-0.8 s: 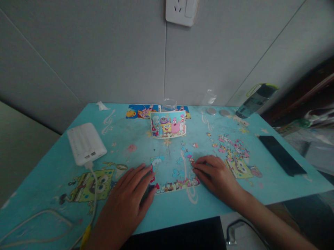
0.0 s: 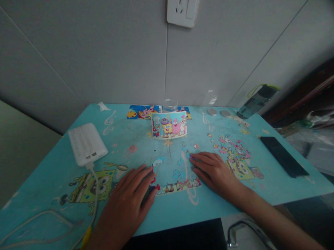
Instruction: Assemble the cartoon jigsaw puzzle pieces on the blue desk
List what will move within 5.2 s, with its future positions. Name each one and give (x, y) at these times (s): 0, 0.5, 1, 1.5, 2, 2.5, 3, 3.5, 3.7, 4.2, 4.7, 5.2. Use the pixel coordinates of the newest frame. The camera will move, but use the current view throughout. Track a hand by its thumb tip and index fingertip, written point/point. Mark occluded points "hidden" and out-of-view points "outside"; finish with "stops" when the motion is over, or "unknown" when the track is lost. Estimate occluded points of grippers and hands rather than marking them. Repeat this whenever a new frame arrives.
white and pink puzzle piece: (196, 147) (196, 146) (199, 149) (198, 173) (196, 173) (196, 174) (197, 178) (197, 175) stops
right hand: (196, 171)/(189, 162) (199, 147)/(195, 145) (203, 150)/(202, 151) (202, 172)/(198, 174) (201, 172)/(197, 174) (201, 174)/(198, 176) (203, 188)/(200, 182) (204, 176)/(199, 174) (203, 170)/(194, 165) (202, 170)/(193, 168) (203, 170)/(193, 167) (203, 172)/(193, 171)

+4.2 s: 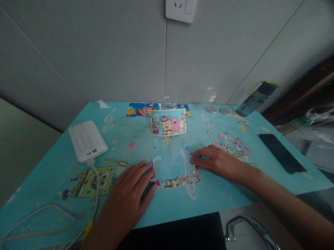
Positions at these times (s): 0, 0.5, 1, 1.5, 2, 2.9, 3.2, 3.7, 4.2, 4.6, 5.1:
right hand: (201, 166)/(192, 164) (202, 166)/(192, 163) (202, 168)/(192, 167) (201, 172)/(191, 166) (202, 177)/(193, 166) (203, 180)/(194, 168) (203, 180)/(194, 169) (205, 181)/(195, 172) (202, 181)/(192, 170) (199, 168)/(190, 157) (185, 159)/(180, 157)

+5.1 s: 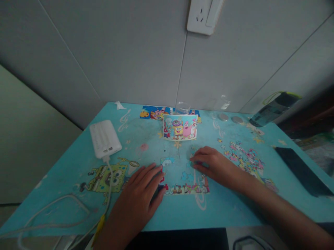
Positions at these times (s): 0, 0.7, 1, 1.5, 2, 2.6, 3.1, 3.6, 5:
right hand: (195, 166)/(190, 163) (196, 162)/(194, 163) (205, 151)/(197, 147) (196, 168)/(191, 163) (196, 169)/(192, 164) (196, 167)/(192, 161) (196, 165)/(194, 167) (198, 165)/(198, 168) (196, 166)/(193, 157)

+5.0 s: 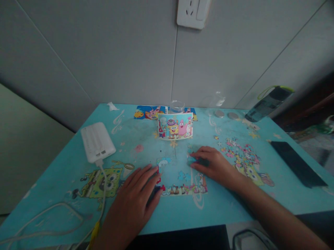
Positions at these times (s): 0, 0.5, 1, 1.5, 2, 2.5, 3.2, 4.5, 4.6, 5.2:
sky blue puzzle piece: (181, 176) (181, 176) (181, 176) (181, 176) (181, 176) (181, 176) (181, 176) (179, 169) (179, 164) (183, 164)
right hand: (192, 165)/(189, 156) (192, 164)/(189, 159) (193, 163)/(189, 160) (197, 163)/(189, 159) (189, 165)/(186, 160) (196, 158)/(192, 156) (190, 183)/(190, 177) (183, 172)/(180, 172) (184, 167)/(179, 166) (192, 156)/(187, 156)

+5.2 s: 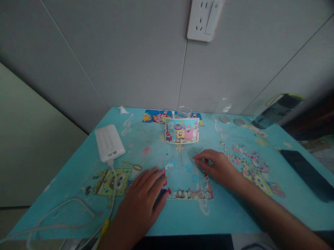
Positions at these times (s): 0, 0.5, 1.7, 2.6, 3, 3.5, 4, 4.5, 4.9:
sky blue puzzle piece: (189, 168) (190, 169) (190, 169) (197, 166) (197, 166) (197, 166) (196, 166) (194, 165) (186, 163)
right hand: (198, 161)/(194, 160) (191, 173)/(189, 169) (193, 171)/(192, 169) (201, 162)/(199, 165) (199, 160)/(199, 165) (202, 158)/(200, 160) (198, 168)/(194, 162) (197, 167)/(194, 164) (189, 164)/(186, 162)

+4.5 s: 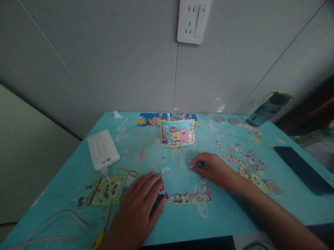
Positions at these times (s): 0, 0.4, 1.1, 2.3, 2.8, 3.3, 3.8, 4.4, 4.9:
sky blue puzzle piece: (191, 167) (182, 166) (181, 166) (177, 166) (177, 166) (178, 167) stops
right hand: (194, 169)/(191, 167) (186, 167)/(183, 165) (203, 150)/(200, 149) (181, 164)/(178, 166) (186, 162)/(183, 163) (183, 171)/(180, 170) (187, 172)/(179, 169) (187, 170)/(180, 164) (184, 173)/(181, 169)

